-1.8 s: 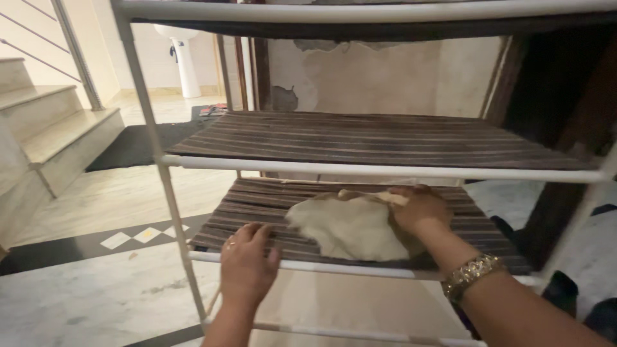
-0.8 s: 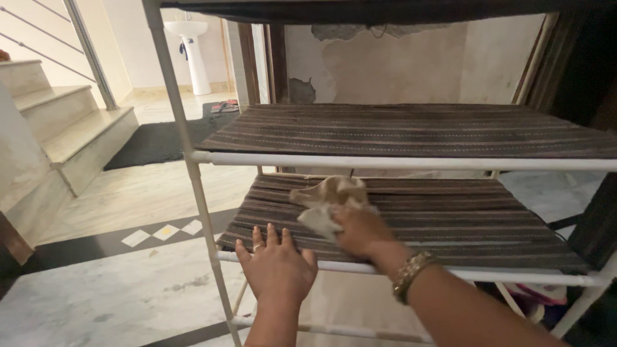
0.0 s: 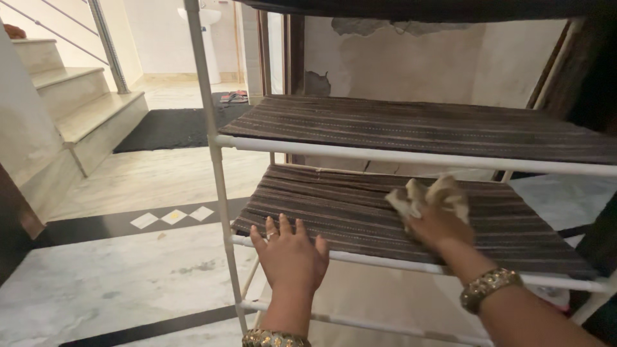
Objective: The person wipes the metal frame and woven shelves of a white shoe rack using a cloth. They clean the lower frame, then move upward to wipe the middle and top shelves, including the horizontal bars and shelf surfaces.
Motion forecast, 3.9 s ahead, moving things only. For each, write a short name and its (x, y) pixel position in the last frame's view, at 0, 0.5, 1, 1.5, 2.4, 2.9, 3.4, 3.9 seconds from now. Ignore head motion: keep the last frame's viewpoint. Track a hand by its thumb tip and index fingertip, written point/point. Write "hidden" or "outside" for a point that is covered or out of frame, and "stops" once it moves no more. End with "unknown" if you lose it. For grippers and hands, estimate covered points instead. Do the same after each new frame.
off-white cleaning cloth: (429, 200) (336, 203) (430, 198) (454, 192) (263, 191) (279, 204) (325, 222) (392, 232)
left hand: (320, 237)/(295, 219) (324, 240)/(298, 214) (322, 241)/(301, 209) (327, 234)/(300, 208) (302, 215)/(273, 191) (288, 215)/(283, 209) (346, 233)/(334, 242) (410, 248)/(400, 253)
right hand: (402, 214)/(413, 186) (335, 240)/(337, 227) (423, 226)/(439, 227) (416, 211)/(428, 209) (262, 225)/(258, 222) (287, 255)/(274, 242) (364, 273)/(350, 263) (434, 283)/(409, 274)

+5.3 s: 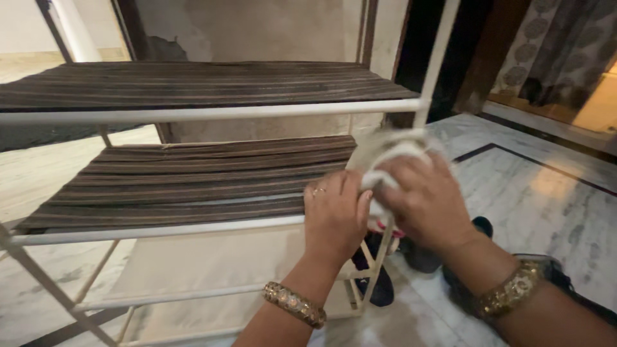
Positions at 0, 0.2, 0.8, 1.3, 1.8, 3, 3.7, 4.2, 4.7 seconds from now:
off-white cleaning cloth: (388, 162) (396, 146) (380, 179) (346, 184) (276, 196) (259, 228) (265, 244) (313, 263) (293, 260)
left hand: (369, 196)/(358, 175) (392, 208)/(369, 160) (375, 229)/(374, 203) (341, 225)/(338, 210) (268, 245)/(263, 225) (244, 222)/(241, 188) (221, 243)/(221, 232) (292, 262)/(290, 251) (318, 290)/(324, 265)
right hand: (385, 198)/(377, 187) (402, 189)/(395, 172) (391, 234)/(378, 216) (354, 240)/(343, 227) (289, 263)/(274, 238) (260, 214)/(265, 186) (323, 251)/(312, 248) (353, 276)/(344, 247) (341, 288)/(330, 262)

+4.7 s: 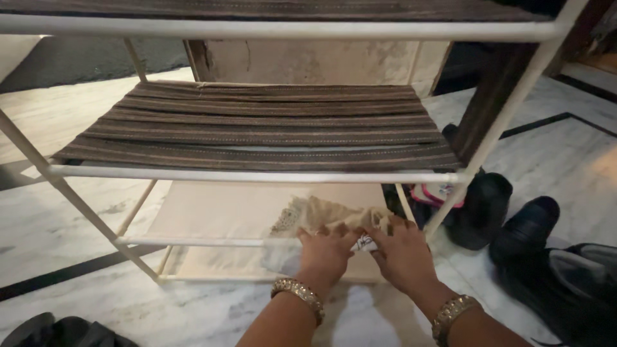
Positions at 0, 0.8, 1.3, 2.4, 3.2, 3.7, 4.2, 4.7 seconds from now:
off-white cleaning cloth: (326, 220) (245, 219) (209, 214) (262, 204) (323, 213) (337, 191) (275, 201) (240, 195)
left hand: (350, 253)/(359, 229) (270, 252)/(280, 229) (227, 249)/(236, 227) (269, 233)/(263, 217) (258, 234)/(242, 199) (255, 229)/(236, 188) (254, 223)/(234, 187) (227, 201)/(213, 184)
right hand: (375, 255)/(366, 226) (285, 250)/(284, 226) (241, 248)/(242, 224) (311, 220)/(302, 219) (334, 223)/(345, 200) (353, 201)/(374, 194) (270, 212)/(267, 197) (254, 187)/(253, 186)

